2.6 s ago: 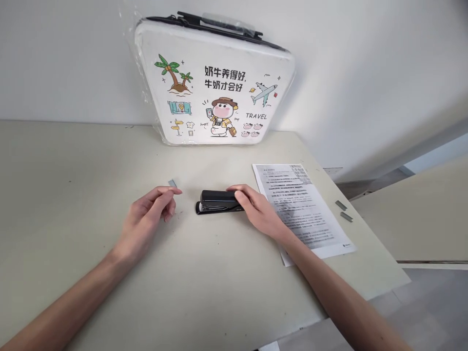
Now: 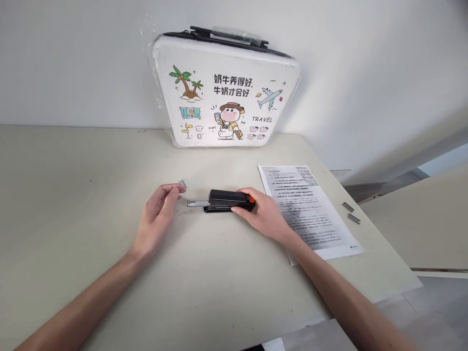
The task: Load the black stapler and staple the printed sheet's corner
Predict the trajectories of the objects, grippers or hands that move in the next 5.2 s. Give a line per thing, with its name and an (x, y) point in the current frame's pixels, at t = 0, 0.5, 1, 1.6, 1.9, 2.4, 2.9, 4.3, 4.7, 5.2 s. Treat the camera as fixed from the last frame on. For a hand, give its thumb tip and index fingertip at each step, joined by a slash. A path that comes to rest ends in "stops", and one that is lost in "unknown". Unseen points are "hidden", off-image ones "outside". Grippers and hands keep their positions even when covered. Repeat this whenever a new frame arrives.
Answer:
black stapler: (230, 201) (222, 210) (224, 210) (228, 202) (230, 200) (229, 202) (229, 202) (175, 175) (173, 169) (173, 169)
short silver staple strip: hidden hidden (187, 206) (178, 207) (179, 201) (187, 215) (188, 217) hidden (166, 219) (213, 226)
left hand: (178, 188)/(185, 193) (179, 191)/(197, 193) (181, 197)/(192, 192) (186, 195)/(192, 194) (190, 200)/(195, 188) (202, 212)/(210, 194) (205, 219)/(211, 195) (192, 212)/(187, 226) (167, 193)/(190, 194) (186, 194)/(216, 205)
right hand: (233, 208)/(235, 199) (240, 213)/(226, 219) (236, 216)/(228, 223) (250, 207)/(237, 212) (254, 206)/(238, 210) (252, 207)/(237, 211) (251, 208)/(235, 211) (175, 182)/(184, 177) (177, 201)/(177, 188) (215, 232)/(214, 218)

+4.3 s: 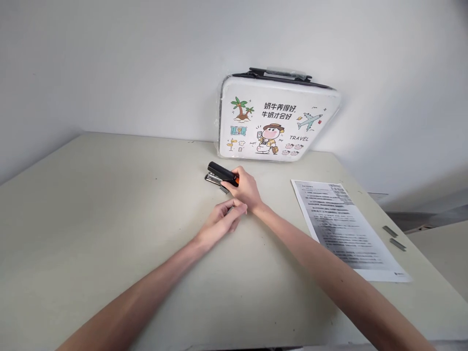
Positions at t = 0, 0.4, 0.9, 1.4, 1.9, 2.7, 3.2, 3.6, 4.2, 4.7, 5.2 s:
printed paper sheet: (342, 225) (342, 225) (342, 225) (342, 225) (342, 225) (342, 225) (346, 223) (343, 223) (302, 250) (251, 269) (231, 274)
short silver staple strip: hidden (227, 208) (265, 218) (379, 208) stops
left hand: (248, 205)/(240, 217) (222, 189)/(240, 192) (239, 191)/(263, 204) (242, 191)/(262, 204) (243, 192)/(260, 205) (245, 193)/(260, 205) (246, 193)/(260, 206) (245, 193)/(259, 205) (263, 212)/(262, 223) (266, 243)/(272, 222) (265, 237)/(264, 219)
right hand: (224, 182)/(230, 178) (234, 195)/(233, 185) (262, 225)/(261, 214) (377, 212)/(378, 207) (367, 215)/(362, 205) (332, 249)/(321, 226) (336, 244)/(332, 215) (344, 239)/(343, 211) (304, 271)/(309, 234) (293, 254)/(291, 220) (270, 242)/(261, 217)

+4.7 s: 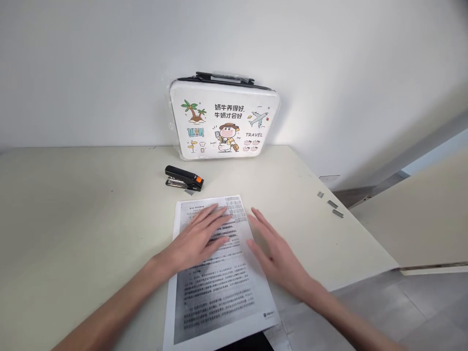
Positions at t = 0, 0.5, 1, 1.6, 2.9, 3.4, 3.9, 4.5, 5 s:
black stapler: (184, 178) (184, 178) (184, 178) (237, 177) (252, 207) (252, 208) (252, 208) (258, 207) (268, 209)
printed paper sheet: (216, 267) (196, 277) (193, 271) (193, 271) (189, 269) (182, 271) stops
left hand: (227, 239)/(233, 218) (226, 234)/(226, 217) (224, 232)/(224, 205) (220, 229)/(221, 202) (217, 221)/(222, 204) (212, 219)/(221, 206) (206, 217)/(218, 206) (240, 214)/(238, 212) (205, 200)/(205, 192)
right hand: (249, 243)/(247, 213) (233, 237)/(223, 215) (193, 190)/(198, 171) (239, 182)/(244, 181) (259, 216)/(255, 208) (264, 196)/(255, 204) (265, 195)/(253, 198) (261, 213)/(258, 206) (269, 216)/(271, 210)

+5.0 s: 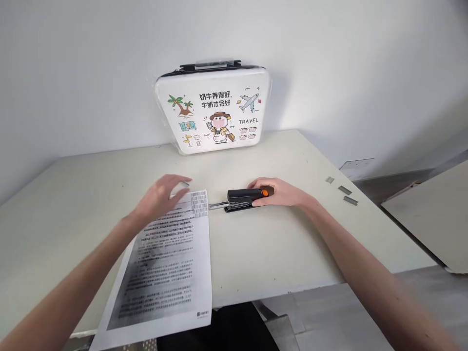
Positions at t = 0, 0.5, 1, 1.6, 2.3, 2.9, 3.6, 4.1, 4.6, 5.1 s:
printed paper sheet: (162, 260) (162, 260) (162, 260) (162, 260) (162, 260) (162, 260) (162, 260) (162, 260) (164, 259) (171, 267)
silver staple strip: (186, 183) (196, 185) (210, 187) (221, 203) (222, 202) (216, 205) hidden hidden hidden hidden
left hand: (190, 191)/(194, 184) (188, 179)/(189, 180) (211, 189)/(211, 199) (220, 204)/(223, 203) (221, 204)/(224, 204) (215, 207)/(215, 204) (229, 208)/(225, 202) (233, 206)/(225, 204) (192, 189)/(188, 188) (191, 195)/(183, 193)
right hand: (254, 205)/(259, 199) (254, 204)/(253, 197) (253, 203)/(252, 196) (253, 203)/(252, 196) (253, 202)/(252, 196) (254, 202)/(250, 194) (252, 203)/(253, 198) stops

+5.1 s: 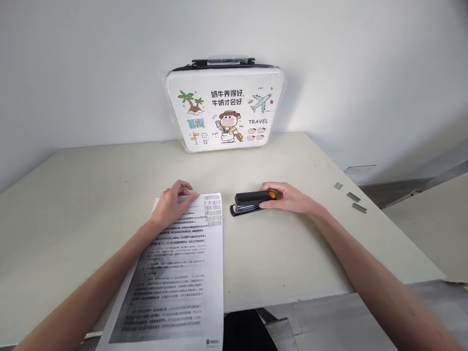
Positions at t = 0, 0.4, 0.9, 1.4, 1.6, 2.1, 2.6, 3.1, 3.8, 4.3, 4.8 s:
black stapler: (255, 201) (255, 201) (256, 200) (255, 200) (256, 200) (253, 202) (247, 204) (246, 206) (257, 201) (250, 203) (259, 200)
printed paper sheet: (175, 268) (199, 261) (206, 255) (209, 252) (213, 251) (215, 252) (215, 254) (215, 254) (215, 254) (215, 254) (207, 251)
left hand: (197, 194)/(189, 191) (210, 191)/(205, 191) (213, 202)/(216, 200) (227, 241)/(243, 218) (230, 239)/(244, 216) (229, 240)/(242, 217) (231, 242)/(242, 219) (231, 241)/(242, 219) (232, 240)/(242, 219) (228, 239)/(239, 218) (195, 240)/(206, 214)
right hand: (261, 206)/(262, 202) (260, 207)/(261, 203) (260, 206)/(261, 201) (259, 206)/(260, 201) (259, 206)/(260, 201) (246, 179)/(242, 188) (229, 185)/(229, 195) (229, 190)/(230, 199) (229, 192)/(227, 190) (240, 182)/(234, 191) (260, 204)/(261, 197)

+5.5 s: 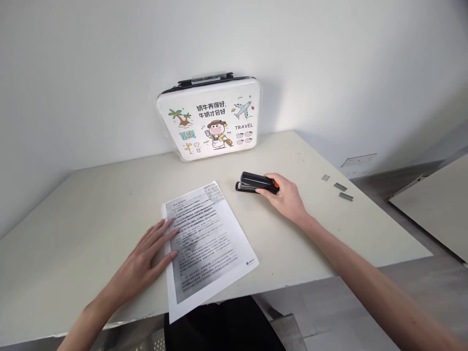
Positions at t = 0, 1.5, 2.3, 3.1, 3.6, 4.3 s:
black stapler: (257, 183) (252, 180) (222, 229) (224, 231) (203, 218) (196, 198)
printed paper sheet: (204, 244) (287, 190) stops
left hand: (173, 254)/(180, 228) (261, 192)/(263, 186) (178, 255)/(181, 233) (171, 251)/(175, 232) (164, 204)/(188, 206) (168, 189)/(176, 187)
right hand: (259, 188)/(262, 183) (256, 189)/(256, 177) (223, 236)/(226, 226) (242, 223)/(236, 221) (219, 221)/(203, 215) (215, 202)/(193, 201)

